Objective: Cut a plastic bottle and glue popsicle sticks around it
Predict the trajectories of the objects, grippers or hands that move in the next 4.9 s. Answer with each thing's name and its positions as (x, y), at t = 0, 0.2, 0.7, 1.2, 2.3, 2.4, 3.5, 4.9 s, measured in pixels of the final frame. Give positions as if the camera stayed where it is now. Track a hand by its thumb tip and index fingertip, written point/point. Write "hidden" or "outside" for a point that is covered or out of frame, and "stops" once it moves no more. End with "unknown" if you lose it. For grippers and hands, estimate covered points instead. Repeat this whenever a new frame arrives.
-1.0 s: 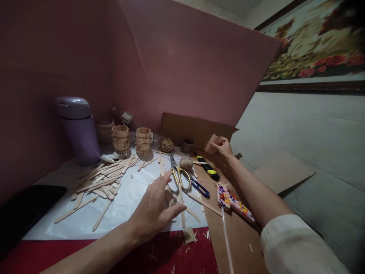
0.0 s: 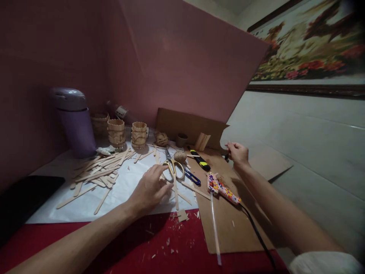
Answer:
left hand: (170, 182)/(171, 169) (170, 178)/(172, 169) (197, 239)/(185, 259) outside (188, 270)/outside outside (178, 177)/(175, 185) (174, 174)/(171, 184)

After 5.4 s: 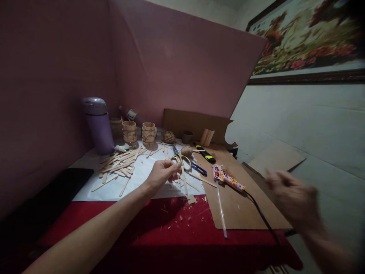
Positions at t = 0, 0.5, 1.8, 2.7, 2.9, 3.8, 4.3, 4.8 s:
clear plastic bottle with green and white label: hidden hidden (157, 116) (171, 138) (165, 141) (170, 157) stops
left hand: (184, 163)/(180, 174) (177, 173)/(182, 166) (177, 166)/(174, 178) (175, 154)/(167, 142) (174, 151)/(170, 145) (169, 146)/(171, 150) (167, 144)/(169, 146) (160, 142)/(162, 143)

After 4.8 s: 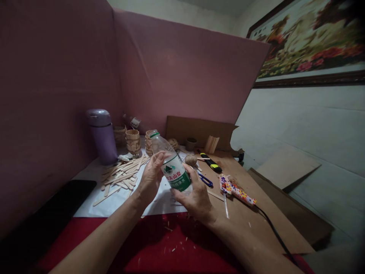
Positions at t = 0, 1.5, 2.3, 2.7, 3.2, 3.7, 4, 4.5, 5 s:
clear plastic bottle with green and white label: (173, 167) (169, 165) (175, 160) (177, 156) (185, 162) (188, 165) (189, 165) (189, 163) (195, 163)
left hand: (164, 153)/(166, 154) (172, 158)/(171, 156) (176, 163)/(174, 160) (180, 169)/(180, 162) (192, 184)/(181, 168) (191, 181)/(186, 164) (191, 185)/(184, 163) (186, 173)/(186, 164) (144, 157)/(146, 156)
right hand: (173, 190)/(180, 164) (175, 185)/(178, 167) (174, 184)/(179, 168) (182, 176)/(179, 167) (188, 175)/(184, 167) (193, 170)/(184, 164) (189, 171)/(185, 164) (190, 171)/(185, 166) (190, 171)/(191, 165)

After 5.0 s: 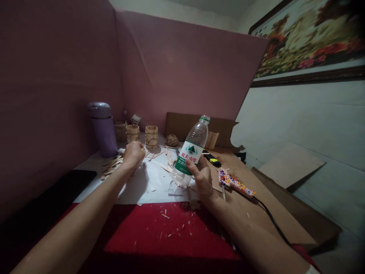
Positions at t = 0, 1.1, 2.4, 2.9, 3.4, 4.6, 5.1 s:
clear plastic bottle with green and white label: (192, 152) (188, 153) (187, 157) (188, 159) (197, 156) stops
wooden popsicle stick: hidden (152, 153) (182, 168) (186, 166) (198, 157) stops
left hand: (143, 150)/(146, 149) (155, 146)/(154, 148) (188, 161)/(176, 164) (191, 161)/(179, 161) (195, 174)/(195, 155) (193, 173)/(200, 170) (194, 178)/(200, 171)
right hand: (187, 159)/(188, 155) (185, 159)/(185, 155) (186, 157)/(183, 159) (187, 155)/(183, 160) (197, 150)/(195, 153) (197, 152)/(194, 155) unknown

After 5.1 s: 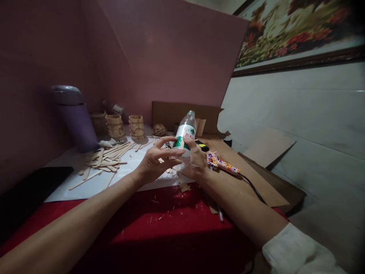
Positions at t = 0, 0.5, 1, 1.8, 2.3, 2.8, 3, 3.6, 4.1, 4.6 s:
clear plastic bottle with green and white label: (184, 138) (186, 135) (187, 133) (186, 137) (186, 136) (186, 136) (187, 134) (190, 130) (190, 129) (174, 136)
wooden popsicle stick: (183, 140) (183, 139) (184, 140) (184, 140) (184, 140) (184, 140) (184, 142) (181, 142) (182, 142) (170, 157)
left hand: (180, 161)/(186, 153) (180, 160)/(186, 152) (180, 160)/(187, 154) (180, 159)/(187, 151) (179, 159)/(187, 153) (179, 160)/(188, 152) (176, 160)/(184, 142) (178, 156)/(181, 141) (178, 155)/(179, 140) (172, 147)/(179, 142)

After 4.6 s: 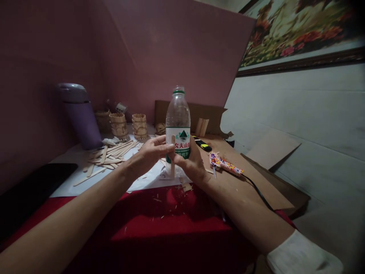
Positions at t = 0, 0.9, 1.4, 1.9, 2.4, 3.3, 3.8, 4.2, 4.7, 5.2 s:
clear plastic bottle with green and white label: (178, 135) (165, 135) (165, 137) (165, 136) (165, 137) (164, 137) (165, 138) (163, 140) (163, 140) (166, 138)
wooden popsicle stick: (173, 156) (166, 153) (167, 152) (166, 154) (165, 154) (165, 154) (165, 154) (163, 154) (163, 152) (167, 151)
left hand: (176, 146)/(182, 142) (169, 137)/(171, 139) (169, 137)/(171, 141) (169, 137)/(171, 138) (170, 137)/(170, 136) (170, 137)/(169, 137) (170, 137)/(169, 137) (168, 135)/(168, 138) (167, 135)/(168, 138) (167, 134)/(173, 140)
right hand: (169, 152)/(178, 138) (171, 148)/(167, 136) (166, 153)/(165, 142) (165, 156)/(166, 141) (164, 157)/(166, 140) (163, 157)/(165, 142) (162, 157)/(165, 142) (169, 148)/(164, 143) (169, 148)/(163, 143) (163, 154)/(166, 143)

